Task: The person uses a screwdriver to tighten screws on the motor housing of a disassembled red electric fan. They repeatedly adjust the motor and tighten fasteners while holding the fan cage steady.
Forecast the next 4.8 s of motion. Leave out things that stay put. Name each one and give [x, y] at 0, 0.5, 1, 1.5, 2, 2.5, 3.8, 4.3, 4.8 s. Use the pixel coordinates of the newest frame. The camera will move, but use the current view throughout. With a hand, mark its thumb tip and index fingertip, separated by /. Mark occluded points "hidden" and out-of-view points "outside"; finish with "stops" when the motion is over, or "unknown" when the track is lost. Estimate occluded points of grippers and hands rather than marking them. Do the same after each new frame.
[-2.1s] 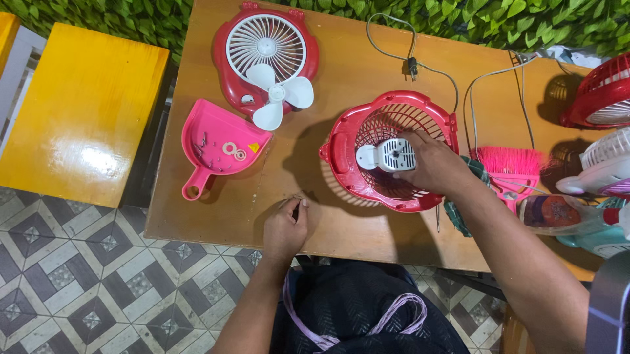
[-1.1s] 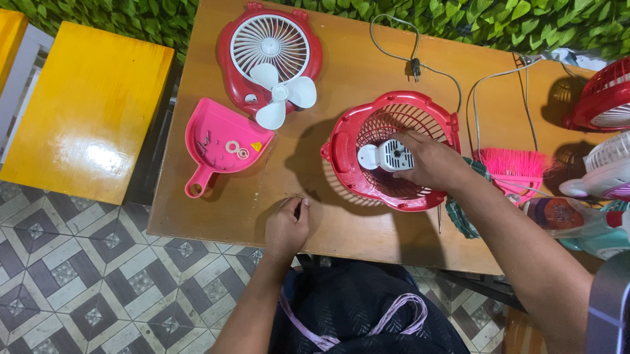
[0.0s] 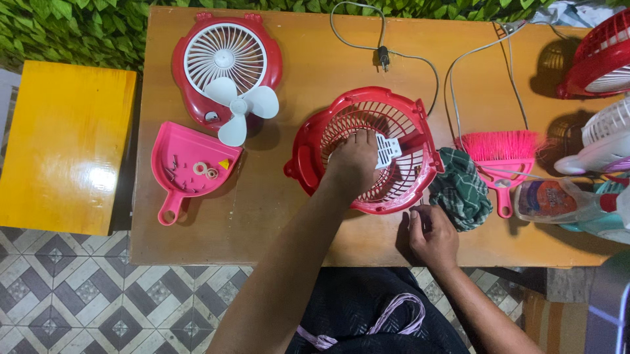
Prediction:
white motor housing: [379, 151] [378, 151] [375, 157] [375, 162] [372, 159] [373, 154] [370, 142] [366, 146] [364, 148]
left hand: [373, 172]/[368, 139] [371, 170]/[367, 141] [368, 179]/[364, 147] [356, 177]/[361, 154] [356, 177]/[355, 144] [358, 172]/[355, 148] [368, 169]/[348, 126] [365, 170]/[343, 129] [363, 172]/[344, 133]
right hand: [413, 212]/[417, 212] [412, 213]/[416, 212] [414, 198]/[424, 198] [422, 197]/[431, 199] [435, 152]/[440, 137] [416, 148]/[417, 143] [416, 146]/[420, 125] [395, 144]/[377, 98] [391, 140]/[365, 93]

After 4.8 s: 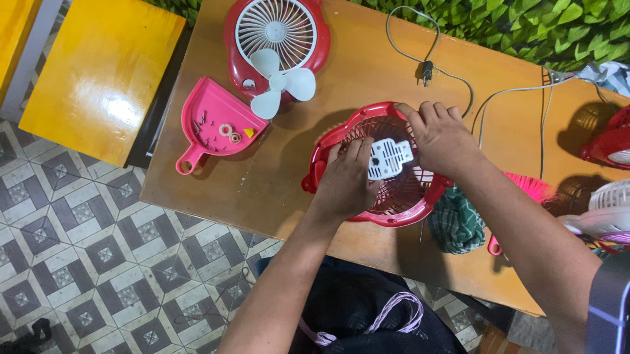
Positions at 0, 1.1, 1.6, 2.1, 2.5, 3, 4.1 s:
left hand: [377, 182]/[369, 140] [373, 181]/[381, 146] [371, 177]/[376, 146] [371, 186]/[373, 152] [370, 183]/[373, 139] [371, 181]/[375, 149] [373, 176]/[380, 151]
right hand: [412, 158]/[400, 105] [415, 141]/[393, 106] [416, 144]/[390, 105] [414, 150]/[389, 105] [418, 153]/[389, 107] [413, 164]/[393, 107] [415, 175]/[412, 157]

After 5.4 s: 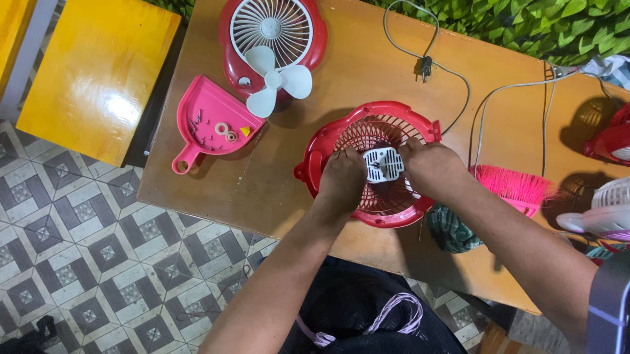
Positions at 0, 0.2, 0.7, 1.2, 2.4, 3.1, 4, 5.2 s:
white motor housing: [381, 165] [380, 164] [381, 165] [382, 164] [389, 165] [388, 163] [391, 159] [374, 134]
yellow and black screwdriver: [420, 223] [420, 223] [420, 223] hidden hidden hidden [466, 201] [442, 165]
left hand: [352, 170]/[352, 162] [352, 174]/[351, 166] [353, 170]/[353, 162] [357, 170]/[354, 155] [376, 180]/[378, 154] [379, 184]/[372, 152] [400, 178]/[373, 148] [391, 151]/[356, 129]
right hand: [415, 169]/[412, 154] [411, 170]/[408, 153] [411, 171]/[406, 149] [403, 175]/[400, 148] [425, 218]/[431, 215] [422, 219]/[433, 215] [456, 206]/[457, 209] [431, 169]/[435, 162]

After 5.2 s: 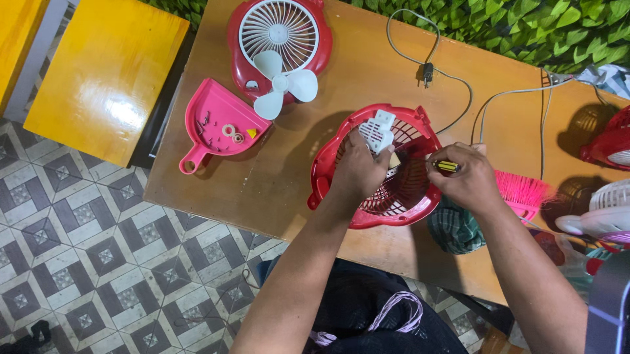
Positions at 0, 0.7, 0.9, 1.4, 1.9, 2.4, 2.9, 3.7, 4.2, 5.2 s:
white motor housing: [375, 134] [388, 154] [387, 154] [391, 153] [390, 157] [391, 159] [387, 161] [389, 160] [386, 156] [371, 163]
yellow and black screwdriver: [440, 164] [435, 168] [437, 165] [441, 164] [450, 166] [506, 211] hidden hidden [409, 229] [407, 227]
left hand: [391, 150]/[358, 129] [389, 174]/[379, 140] [388, 171]/[377, 139] [391, 175]/[379, 137] [389, 176]/[379, 139] [394, 176]/[383, 140] [392, 182]/[377, 145] [390, 180]/[377, 135] [387, 176]/[371, 145] [306, 180]/[292, 177]
right hand: [429, 168]/[433, 161] [424, 168]/[427, 159] [424, 167]/[428, 159] [428, 165]/[433, 158] [437, 170]/[441, 163] [488, 202]/[489, 202] [416, 232]/[421, 216] [397, 244]/[409, 216] [401, 245]/[412, 219] [382, 186]/[372, 138]

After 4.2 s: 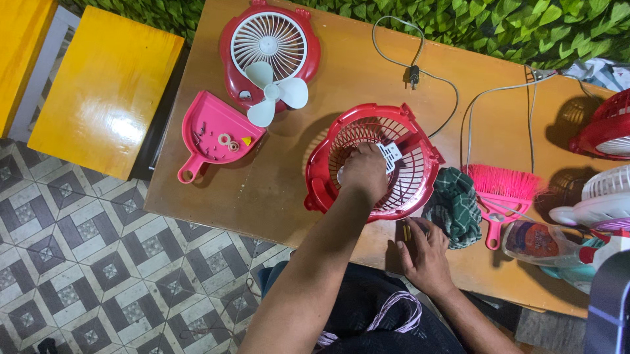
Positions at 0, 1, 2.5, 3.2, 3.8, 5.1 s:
white motor housing: [381, 158] [366, 165] [368, 164] [365, 164] [374, 164] [374, 164]
left hand: [382, 177]/[365, 148] [302, 184]/[289, 182] [312, 175]/[318, 185] [308, 168]/[309, 173] [227, 193]/[229, 196] [203, 138]/[197, 128]
right hand: [399, 245]/[409, 218] [377, 186]/[365, 140] [373, 186]/[365, 144] [369, 194]/[365, 126] [400, 240]/[404, 238] [394, 235]/[403, 236]

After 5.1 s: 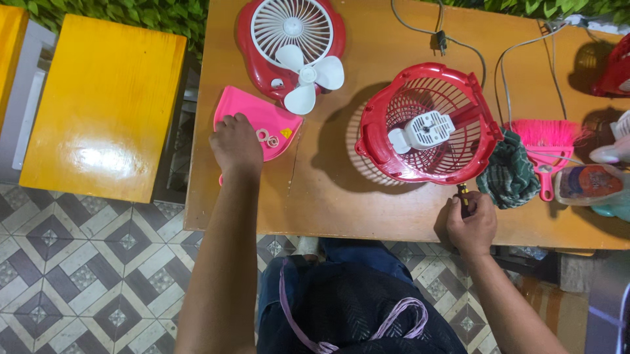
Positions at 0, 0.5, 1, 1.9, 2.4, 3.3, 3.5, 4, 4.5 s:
red fan cage: [428, 125] [428, 125] [428, 125] [428, 125] [428, 125] [428, 125] [428, 125] [424, 130] [413, 130]
yellow and black screwdriver: [463, 192] [466, 194] [566, 216] [519, 173] [523, 167] [524, 160] [528, 155] [530, 130] [512, 127]
left hand: [245, 138]/[237, 128] [263, 173]/[252, 173] [345, 199]/[347, 193] [440, 185]/[437, 179] [443, 180]/[440, 172] [446, 177]/[440, 168] [447, 174]/[444, 167] [455, 145]/[457, 139] [446, 146]/[445, 138]
right hand: [455, 199]/[465, 198] [463, 198]/[475, 196] [571, 213]/[567, 210] [544, 169]/[523, 169] [547, 163]/[525, 162] [532, 157]/[519, 158] [526, 152]/[512, 151] [527, 126]/[507, 133] [509, 124]/[492, 130]

